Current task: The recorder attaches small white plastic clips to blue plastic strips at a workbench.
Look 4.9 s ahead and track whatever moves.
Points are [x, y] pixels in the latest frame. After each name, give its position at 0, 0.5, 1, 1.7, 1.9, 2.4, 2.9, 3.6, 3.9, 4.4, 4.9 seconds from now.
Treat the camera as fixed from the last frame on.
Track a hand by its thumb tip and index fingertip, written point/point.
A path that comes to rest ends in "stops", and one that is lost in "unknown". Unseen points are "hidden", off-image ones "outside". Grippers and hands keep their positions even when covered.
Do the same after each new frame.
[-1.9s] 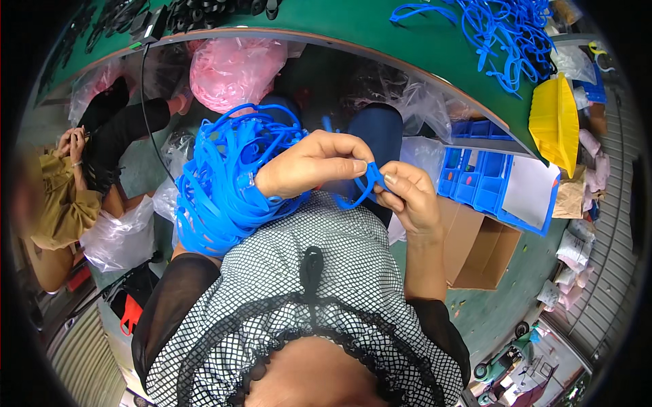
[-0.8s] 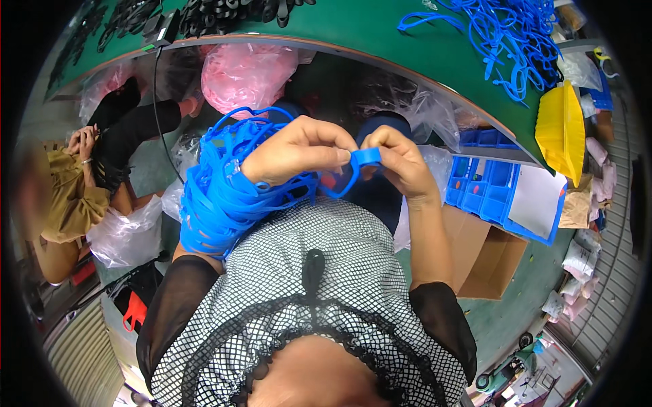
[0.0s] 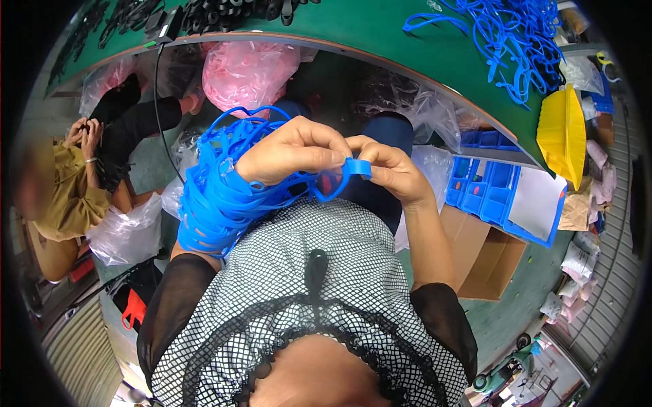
blue plastic strip: [352, 169] [366, 159] [379, 167] [379, 196] [380, 190] [371, 178] [368, 162] [365, 190] [365, 195] [363, 196] [369, 189]
small clear-white plastic clip: hidden hidden hidden hidden outside [354, 30] [354, 135] [361, 182] [364, 181] [361, 184] [367, 176]
left hand: [338, 159]/[348, 165] [338, 158]/[344, 166] [343, 172]/[342, 177] [359, 204]/[361, 200] [361, 201]/[362, 199] [349, 189]/[353, 187] [356, 170]/[354, 171] [357, 193]/[353, 191] [353, 190]/[352, 190] [349, 191]/[350, 195] [357, 181]/[363, 178]
right hand: [370, 170]/[364, 176] [394, 163]/[391, 163] [414, 156]/[403, 146] [376, 42]/[371, 39] outside [351, 45]/[357, 27] [363, 130]/[361, 126] [367, 178]/[370, 173] [369, 188]/[366, 181] [369, 184]/[369, 181] [375, 171]/[371, 172]

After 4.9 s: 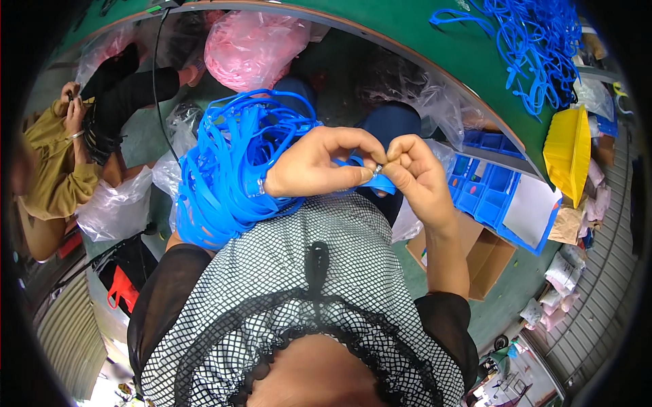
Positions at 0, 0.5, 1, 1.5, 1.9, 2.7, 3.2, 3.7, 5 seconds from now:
blue plastic strip: [379, 182] [376, 169] [377, 152] [368, 143] [376, 155] [375, 166] [373, 158] [375, 175] [374, 199]
small clear-white plastic clip: [378, 169] [378, 166] [378, 150] [375, 139] [373, 144] [369, 154] [371, 146] hidden hidden
bundle of looped blue strips: [236, 169] [235, 169] [238, 169] [238, 170] [235, 172] [235, 171] [236, 169] [234, 170] [220, 186]
left hand: [367, 173]/[375, 170] [369, 171]/[384, 152] [369, 153]/[377, 141] [372, 154]/[369, 149] [369, 163]/[370, 150] [361, 164]/[365, 151] [364, 156]/[366, 146] [359, 182]/[365, 172] [366, 212]/[371, 204]
right hand: [387, 164]/[382, 165] [383, 168]/[379, 175] [387, 149]/[388, 146] [384, 148]/[386, 145] [390, 152]/[389, 148] [383, 155]/[378, 167] [382, 153]/[383, 165] [376, 157]/[382, 174] [380, 185]/[381, 195]

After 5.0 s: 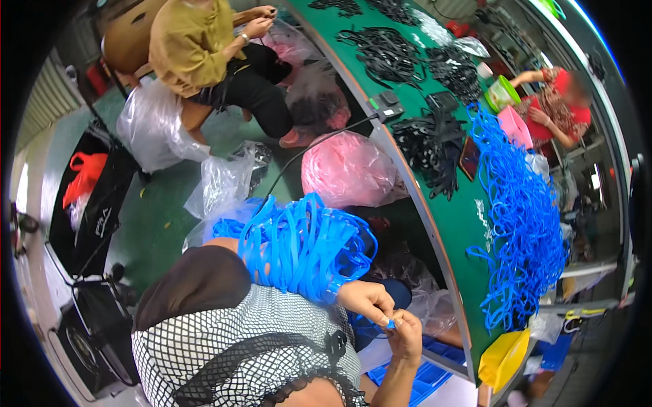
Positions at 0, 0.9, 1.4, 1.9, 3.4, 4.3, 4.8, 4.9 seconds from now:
blue plastic strip: [389, 325] [376, 325] [380, 320] [381, 318] [466, 307] [431, 308] [431, 304] [422, 302]
bundle of looped blue strips: [301, 244] [300, 249] [304, 250] [306, 249] [325, 239] [321, 244] [337, 256] [337, 257]
left hand: [384, 328]/[384, 327] [389, 318]/[379, 329] [399, 312]/[388, 318] [396, 315]/[400, 308] [409, 240]/[420, 236] [399, 215]/[406, 204] [425, 264]/[428, 273] [426, 264]/[427, 276]
right hand: [399, 318]/[392, 325] [390, 323]/[388, 323] [396, 320]/[395, 318] [391, 323]/[392, 316] [530, 374]/[532, 356] [476, 386]/[481, 374] [419, 344]/[420, 327] [406, 331]/[406, 317]

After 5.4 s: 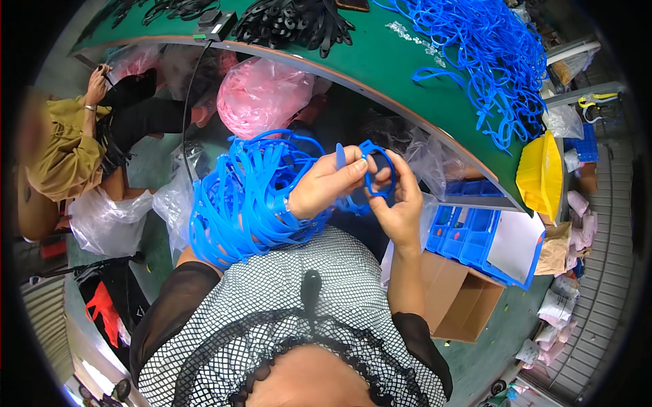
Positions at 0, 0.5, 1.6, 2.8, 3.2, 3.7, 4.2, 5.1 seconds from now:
blue plastic strip: [375, 173] [373, 193] [365, 194] [378, 194] [381, 204] [379, 195] [393, 195] [408, 170]
bundle of looped blue strips: [250, 199] [249, 196] [246, 196] [247, 192] [254, 191] [260, 180] [268, 174] [313, 112]
left hand: [365, 162]/[373, 174] [363, 176]/[377, 159] [358, 169]/[368, 160] [364, 187]/[357, 196] [372, 189]/[365, 201] [372, 153]/[378, 169] [384, 189]/[389, 174] [388, 32]/[393, 21]
right hand: [366, 195]/[388, 153] [370, 215]/[387, 172] [367, 210]/[381, 168] [390, 207]/[395, 195] [400, 218]/[402, 216] [405, 213]/[404, 212] [409, 207]/[409, 206] [423, 190]/[423, 189]

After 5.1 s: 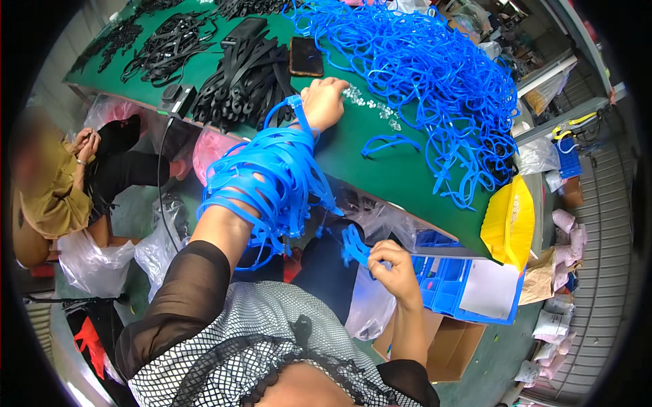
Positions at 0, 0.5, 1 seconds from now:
blue plastic strip: [356, 247] [347, 246] [341, 252]
small clear-white plastic clip: [345, 92] [342, 112] [340, 129]
bundle of looped blue strips: [270, 188] [265, 184] [257, 198]
left hand: [342, 99]/[347, 86] [336, 111]/[339, 106] [333, 125]/[336, 119]

